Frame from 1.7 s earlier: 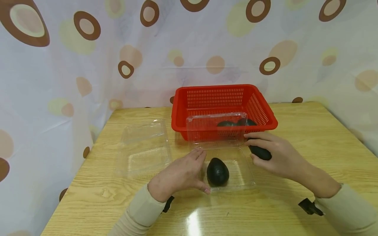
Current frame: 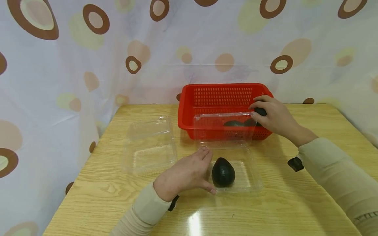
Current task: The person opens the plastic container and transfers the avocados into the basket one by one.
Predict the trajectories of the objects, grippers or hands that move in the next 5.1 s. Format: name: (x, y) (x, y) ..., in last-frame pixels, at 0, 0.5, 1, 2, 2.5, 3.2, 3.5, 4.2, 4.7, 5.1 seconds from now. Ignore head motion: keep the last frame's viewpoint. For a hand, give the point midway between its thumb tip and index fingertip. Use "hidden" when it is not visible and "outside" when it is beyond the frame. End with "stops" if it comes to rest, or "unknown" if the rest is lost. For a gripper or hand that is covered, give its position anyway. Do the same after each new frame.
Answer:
dark green avocado: (260, 111) (253, 107) (247, 106) (243, 110) (232, 111) (230, 114) stops
right hand: (252, 112) (247, 111) (243, 110) (238, 112) (239, 116) (257, 110) (265, 113) (272, 129) (271, 139) (263, 148)

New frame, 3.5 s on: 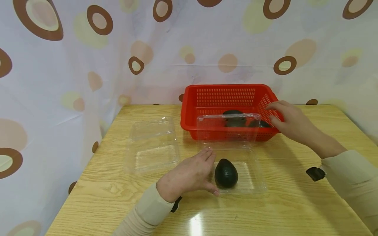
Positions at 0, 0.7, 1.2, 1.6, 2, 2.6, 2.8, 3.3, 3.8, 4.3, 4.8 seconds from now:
right hand: (269, 114) (276, 131) (275, 141) (267, 149) (256, 156) (234, 168) (231, 170) (230, 172) (232, 171) (228, 170) (221, 171)

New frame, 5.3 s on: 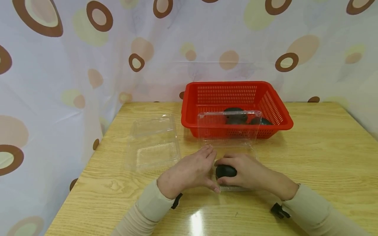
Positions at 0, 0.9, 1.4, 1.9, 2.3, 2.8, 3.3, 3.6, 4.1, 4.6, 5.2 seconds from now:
dark green avocado: (227, 172) (235, 166) (249, 161) (260, 159) (268, 153) (281, 143) (281, 133) (279, 122) (272, 110) (265, 109) (261, 107)
right hand: (219, 171) (227, 165) (239, 159) (250, 157) (257, 153) (268, 144) (269, 133) (268, 123) (263, 110) (257, 107) (253, 109)

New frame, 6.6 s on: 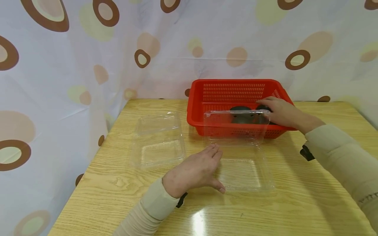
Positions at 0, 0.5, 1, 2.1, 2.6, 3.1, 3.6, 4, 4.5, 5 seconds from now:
clear plastic clamshell container: (238, 151) (238, 151) (238, 151) (238, 151) (238, 151) (245, 152) (254, 152) (262, 152) (276, 153) (291, 154)
right hand: (261, 108) (270, 108) (277, 118) (258, 159) (248, 164) (254, 163) (264, 159) (271, 159) (286, 159) (298, 159)

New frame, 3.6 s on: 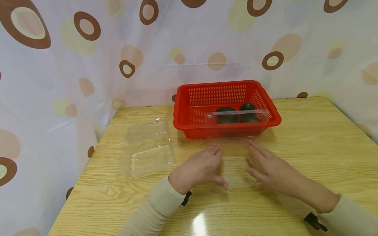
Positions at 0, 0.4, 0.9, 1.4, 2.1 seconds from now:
clear plastic clamshell container: (238, 149) (246, 148) (259, 148) (272, 149) (292, 149)
left hand: (227, 168) (234, 168) (245, 170) (257, 166) (272, 172)
right hand: (248, 155) (255, 154) (268, 153) (279, 152) (297, 151)

